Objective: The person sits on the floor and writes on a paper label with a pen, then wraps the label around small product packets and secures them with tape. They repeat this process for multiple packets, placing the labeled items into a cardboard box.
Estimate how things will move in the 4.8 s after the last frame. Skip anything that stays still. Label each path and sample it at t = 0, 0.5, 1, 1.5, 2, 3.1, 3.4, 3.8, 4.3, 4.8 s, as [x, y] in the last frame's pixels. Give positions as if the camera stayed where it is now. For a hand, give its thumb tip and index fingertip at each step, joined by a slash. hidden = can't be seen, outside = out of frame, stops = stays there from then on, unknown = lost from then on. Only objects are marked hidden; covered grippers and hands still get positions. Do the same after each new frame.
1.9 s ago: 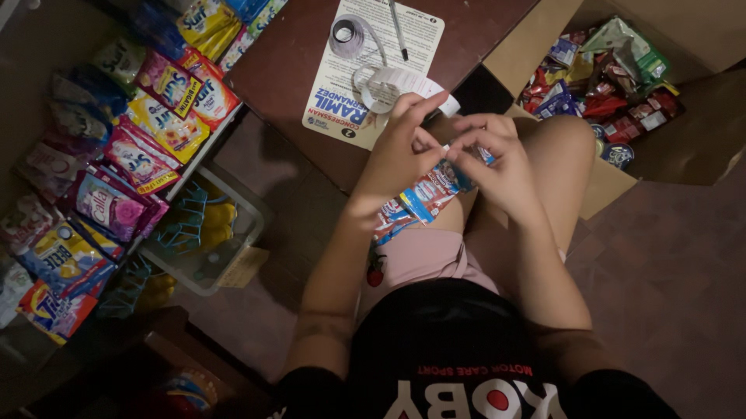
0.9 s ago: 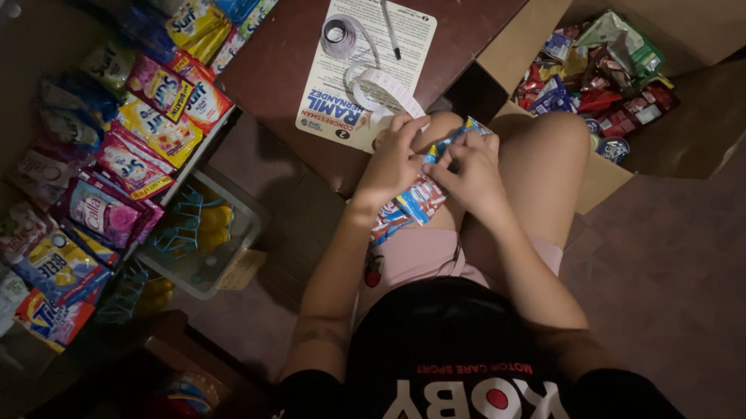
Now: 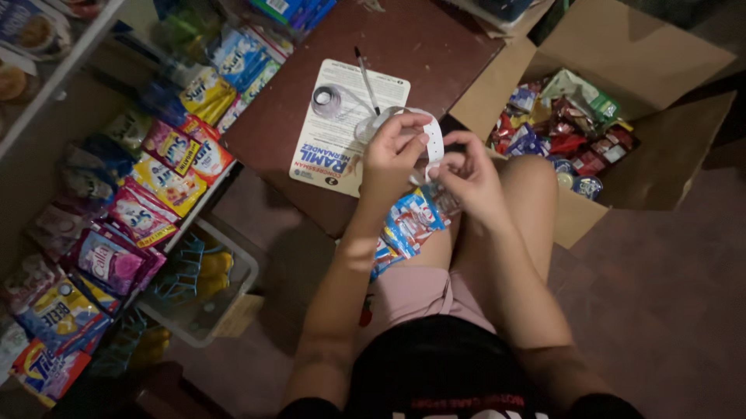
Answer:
white label roll with loose strip: [390, 116] [388, 106] [392, 110] [375, 112] [366, 124] [385, 116] [384, 120] [390, 116] [366, 117] [352, 130]
strip of blue milk sachets: [410, 223] [410, 223] [410, 223] [410, 223] [430, 205] [445, 222] [445, 222] [445, 222] [445, 222] [431, 208]
left hand: [426, 138]/[428, 121] [435, 159]/[450, 123] [442, 179]/[460, 137] [445, 163]/[422, 112] [420, 174]/[402, 132] [440, 186]/[452, 149] [435, 189]/[449, 147] [432, 172]/[450, 146] [438, 183]/[419, 131] [367, 209]/[369, 154]
right hand: [435, 170]/[445, 139] [449, 169]/[456, 148] [462, 168]/[463, 158] [467, 175]/[479, 134] [437, 186]/[448, 159] [450, 185]/[446, 168] [459, 196]/[454, 179] [457, 191]/[460, 182] [479, 161]/[495, 149] [473, 164]/[487, 145]

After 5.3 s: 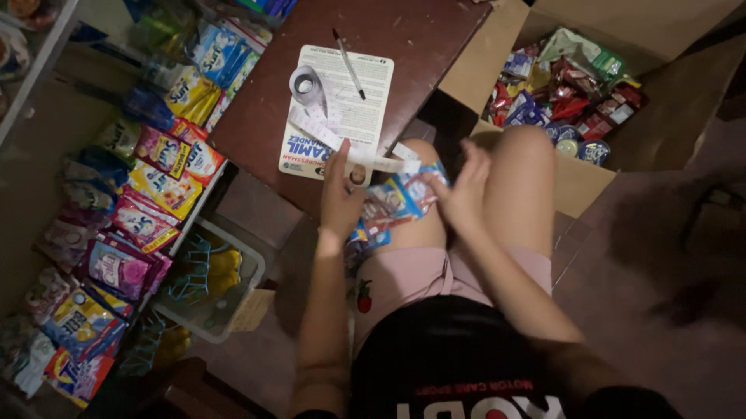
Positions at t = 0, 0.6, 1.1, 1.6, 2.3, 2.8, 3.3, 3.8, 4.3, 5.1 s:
white label roll with loose strip: [324, 132] [323, 133] [364, 114] [350, 123] [368, 87] [368, 89] [369, 88] [374, 82] [361, 105] [445, 85]
strip of blue milk sachets: [394, 204] [380, 213] [380, 227] [433, 202] [421, 212] [420, 212] [423, 213] [445, 197] [475, 181] [723, 166]
left hand: [357, 189]/[346, 141] [355, 192]/[350, 143] [452, 168]/[413, 126] [444, 187]/[394, 133] [454, 154]/[455, 116] [453, 153]/[451, 117] [452, 157]/[452, 120] [434, 155]/[434, 126] [426, 151]/[408, 81] [654, 46]/[659, 33]
right hand: [425, 176]/[462, 143] [444, 165]/[456, 143] [455, 171]/[465, 139] [464, 153]/[488, 116] [461, 168]/[473, 140] [455, 166]/[468, 144] [450, 176]/[481, 154] [486, 170]/[497, 128] [538, 129]/[561, 98] [728, 146]/[726, 119]

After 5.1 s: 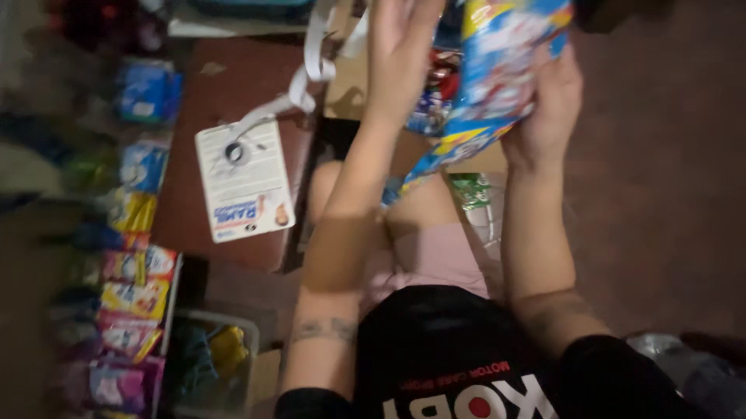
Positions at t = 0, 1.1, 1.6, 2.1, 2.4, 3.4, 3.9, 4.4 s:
white label roll with loose strip: [291, 99] [345, 133] [328, 130] [327, 152] stops
strip of blue milk sachets: [501, 76] [515, 194] [516, 159] stops
yellow and red sachet bundle: hidden [429, 81] [429, 81] [429, 81] [435, 65] [422, 96] [508, 47] [514, 53]
orange-red and yellow packet: hidden hidden hidden [455, 65] [455, 65] [455, 65] [455, 65] [448, 85]
left hand: [433, 1]/outside [429, 125]/[427, 103] [385, 94]/[380, 72] [383, 102]/[373, 79] [382, 101]/[375, 81] stops
right hand: [545, 53]/[536, 31] [467, 207]/[469, 216] [414, 103]/[407, 98] [476, 87]/[489, 78] [434, 86]/[449, 83] [430, 114]/[435, 114] [447, 92]/[451, 82] [471, 83]/[476, 79]

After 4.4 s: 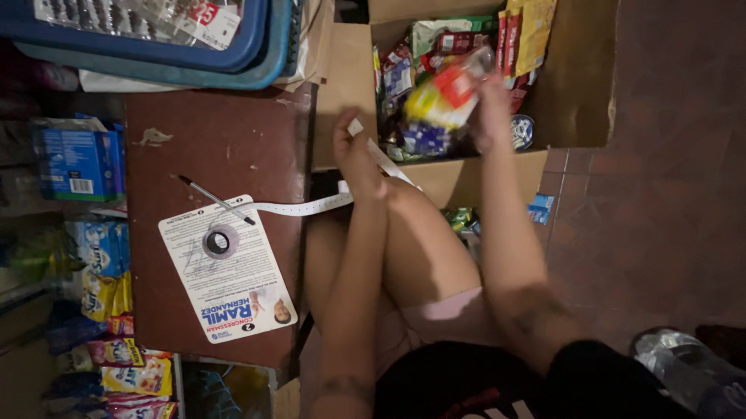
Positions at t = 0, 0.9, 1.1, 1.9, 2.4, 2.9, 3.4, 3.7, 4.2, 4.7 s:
white label roll with loose strip: [319, 205] [322, 204] [329, 199] [337, 202] [333, 199] [343, 201] [340, 202] [340, 206] [258, 198] [242, 242]
strip of green Milo sachets: hidden hidden hidden hidden [479, 42] [479, 42] [454, 49] [498, 17] [363, 149] [391, 285]
yellow and red sachet bundle: [525, 37] [519, 32] [509, 25] [435, 80] [405, 94] [410, 82] [404, 77] [412, 81] [395, 81] [376, 81]
orange-red and yellow packet: [445, 95] [427, 76] [427, 76] hidden hidden hidden hidden hidden hidden hidden
pale green and white packet: [450, 29] [450, 29] [450, 29] [450, 29] [450, 95] [483, 100] stops
strip of dark red sachets: [462, 49] [462, 49] [462, 49] [461, 49] [446, 136] [441, 109] stops
left hand: [364, 137]/[356, 114] [365, 131]/[355, 108] [396, 132]/[402, 111] [406, 128]/[414, 110] [405, 127]/[416, 110] [408, 126]/[421, 109] [399, 122]/[409, 103] [398, 123]/[403, 104] [229, 207]/[193, 186] [229, 259]/[181, 246]
right hand: [473, 83]/[478, 74] [522, 65]/[515, 65] [515, 31]/[509, 26] [449, 43]/[518, 1] [423, 149]/[429, 126] [491, 36]/[490, 22] [477, 60]/[481, 45] [500, 56]/[511, 35] [410, 161]/[386, 113] [323, 234]/[316, 221]

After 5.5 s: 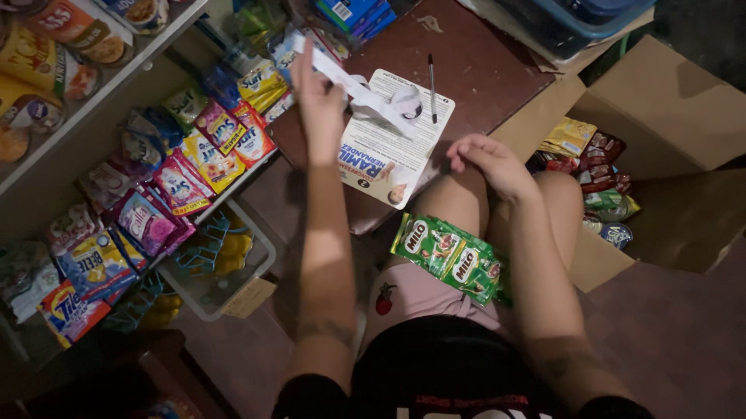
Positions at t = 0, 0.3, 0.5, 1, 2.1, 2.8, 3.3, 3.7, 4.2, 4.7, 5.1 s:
white label roll with loose strip: [373, 100] [385, 106] [399, 108] [397, 116] [393, 120] [393, 131] [389, 124] stops
ballpoint pen: [432, 88] [432, 88] [432, 88] [432, 88] [459, 83] [438, 87] [442, 99] [434, 105] stops
left hand: [339, 93]/[311, 44] [371, 105]/[348, 53] [396, 123]/[385, 70] [368, 103]/[349, 61] [380, 110]/[383, 105] [409, 146]/[364, 108] [409, 148]/[363, 100] stops
right hand: [464, 149]/[453, 155] [455, 136]/[448, 130] [431, 142]/[428, 136] [480, 178]/[477, 172] [483, 103]/[474, 82] [409, 95]/[418, 95] [419, 111]/[433, 115] [413, 117]/[427, 121] [414, 117]/[427, 121] [412, 112]/[426, 115] [411, 111]/[425, 116]

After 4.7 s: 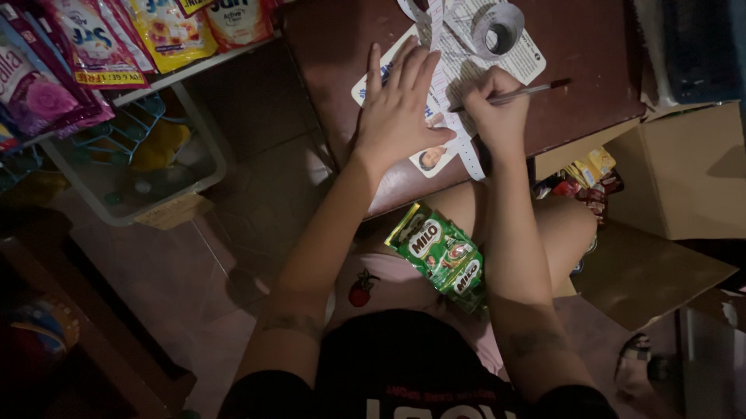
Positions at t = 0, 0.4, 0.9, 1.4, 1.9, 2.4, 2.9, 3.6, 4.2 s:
ballpoint pen: [511, 94] [511, 96] [506, 92] [504, 90] [506, 85] [507, 82] [504, 75] [530, 54] [497, 69]
left hand: [451, 139]/[429, 52] [449, 138]/[430, 51] [449, 139]/[430, 53] [449, 139]/[430, 52] [452, 139]/[430, 53] [451, 139]/[430, 53] [451, 142]/[430, 55] [454, 142]/[429, 61] [452, 117]/[431, 58]
right hand: [470, 87]/[485, 100] [470, 86]/[484, 102] [467, 83]/[480, 96] [466, 83]/[480, 93] [468, 75]/[481, 87] [467, 74]/[481, 86] [464, 68]/[476, 80] [482, 58]/[494, 68] [458, 61]/[473, 75]

